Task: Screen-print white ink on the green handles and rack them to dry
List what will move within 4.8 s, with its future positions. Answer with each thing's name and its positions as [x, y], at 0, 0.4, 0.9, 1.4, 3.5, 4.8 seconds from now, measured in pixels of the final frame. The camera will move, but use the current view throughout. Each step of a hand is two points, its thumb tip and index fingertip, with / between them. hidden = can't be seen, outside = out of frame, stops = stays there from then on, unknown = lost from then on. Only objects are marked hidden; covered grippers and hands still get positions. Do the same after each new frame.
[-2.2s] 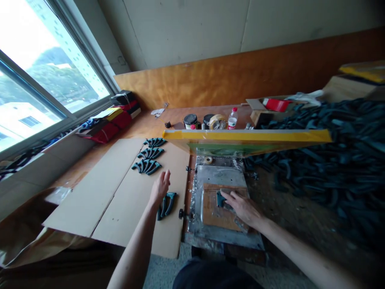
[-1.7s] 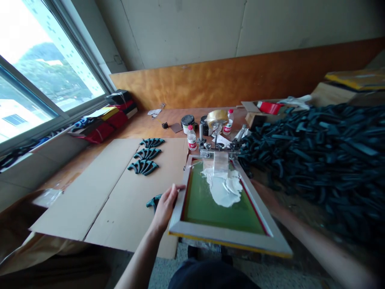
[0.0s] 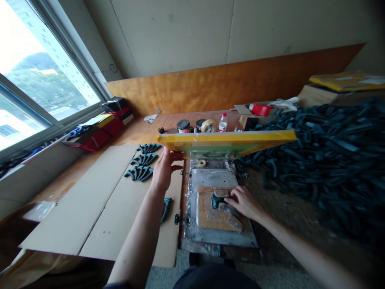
screen-printing frame with green mesh: [221, 146] [220, 146] [220, 146] [220, 146] [223, 155] [230, 147]
green handle: [220, 200] [195, 222] [142, 222] [150, 222] [150, 222] [144, 217]
green handle: hidden hidden [267, 180] [222, 200] [219, 202] [136, 227]
left hand: [166, 147]/[178, 151] [201, 218]/[209, 225] [146, 219]/[149, 227] [158, 187]/[160, 189] [167, 153]/[177, 158] [157, 219]/[149, 215]
right hand: [227, 195]/[234, 197] [206, 220]/[206, 220] [269, 180]/[266, 180] [233, 197]/[221, 192] [230, 186]/[237, 187] [248, 185]/[250, 180]

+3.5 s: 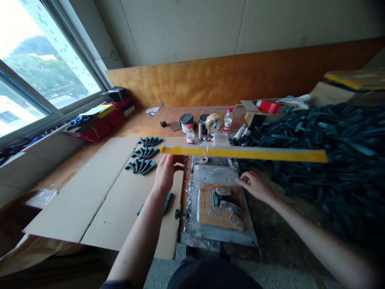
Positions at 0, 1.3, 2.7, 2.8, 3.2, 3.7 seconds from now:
screen-printing frame with green mesh: [232, 153] [238, 144] [238, 144] [233, 143] [216, 202] [214, 201]
ink squeegee: [221, 140] [221, 140] [221, 140] [221, 140] [221, 140] [229, 214]
bunch of three green handles: [168, 201] [161, 203] [137, 185] stops
green handle: [141, 210] [145, 210] [124, 187] stops
green handle: [221, 199] [136, 220] [117, 189] stops
green handle: hidden [255, 186] [215, 198] [217, 199] hidden hidden
left hand: [171, 148]/[182, 153] [157, 212]/[149, 208] [153, 152]/[157, 148] [166, 137]/[182, 150] [183, 198]/[183, 192] [185, 202]/[183, 194]
right hand: [234, 184]/[241, 186] [253, 185]/[255, 179] [217, 206]/[211, 199] [220, 205]/[215, 198] [241, 171]/[239, 164] [232, 206]/[229, 210]

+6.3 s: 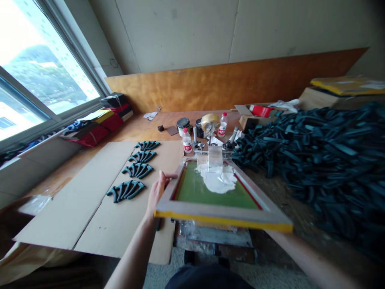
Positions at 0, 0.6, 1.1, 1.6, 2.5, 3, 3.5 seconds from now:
screen-printing frame with green mesh: [215, 189] [210, 204] [210, 204] [220, 150] [221, 141] [221, 141] [211, 201]
ink squeegee: [215, 157] [218, 210] [219, 193] [214, 167] [210, 141] stops
green handle: hidden hidden hidden [218, 202] [182, 209] [147, 216] [147, 216]
green handle: hidden hidden hidden hidden [267, 164] [223, 192] hidden
left hand: [167, 174]/[177, 178] [181, 202]/[180, 196] [181, 200]/[179, 194] [166, 149]/[176, 153] unknown

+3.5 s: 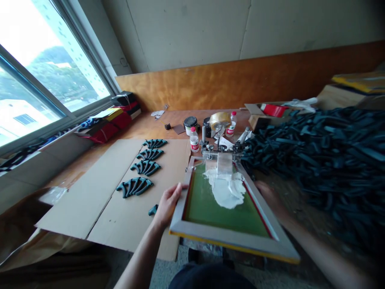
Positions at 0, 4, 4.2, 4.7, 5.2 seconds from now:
screen-printing frame with green mesh: [223, 202] [218, 205] [218, 205] [218, 205] [231, 178]
ink squeegee: [224, 164] [222, 179] [227, 201] [228, 212] [227, 151]
left hand: [181, 184]/[187, 184] [189, 201]/[185, 192] [188, 201]/[186, 194] [188, 201]/[186, 194] [175, 159]/[185, 162]

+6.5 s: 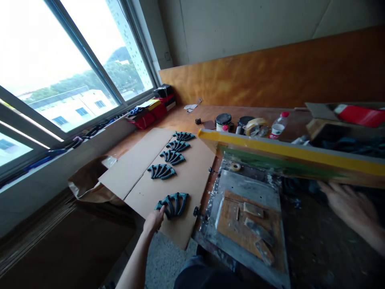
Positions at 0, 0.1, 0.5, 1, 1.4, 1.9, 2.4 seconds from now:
screen-printing frame with green mesh: [274, 158] [274, 158] [280, 153] [249, 219] [239, 217] [240, 215] [242, 219]
ink squeegee: [265, 161] [265, 161] [265, 161] [265, 161] [251, 196] [248, 213] [253, 182]
green handle: [313, 187] [305, 191] [244, 213] hidden hidden hidden hidden
right hand: [320, 196]/[308, 186] [313, 200]/[301, 190] [255, 218]/[244, 211] [300, 208]/[291, 202] [251, 200]/[250, 198] [257, 221]/[249, 221] [255, 184]/[253, 167]

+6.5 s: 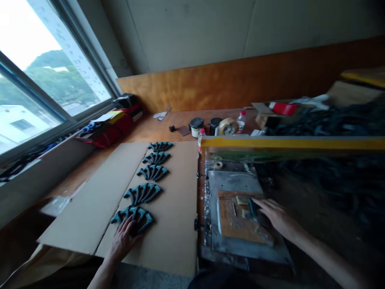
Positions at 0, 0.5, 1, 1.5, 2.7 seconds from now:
screen-printing frame with green mesh: [271, 152] [271, 152] [259, 210] [240, 212] [265, 148]
ink squeegee: hidden hidden [240, 164] [242, 200] hidden
green handle: [133, 214] [137, 222] stops
green handle: [125, 214] [131, 224] stops
green handle: [117, 218] [124, 226] stops
green handle: [254, 208] [241, 210] hidden hidden [245, 208]
left hand: [139, 233]/[136, 221] [174, 181]/[173, 174] [200, 188]/[209, 193] [206, 212]/[202, 204] [198, 152]/[205, 154]
right hand: [263, 209]/[252, 200] [254, 210]/[240, 205] [279, 202]/[270, 196] [251, 204]/[247, 207] [254, 202]/[260, 204]

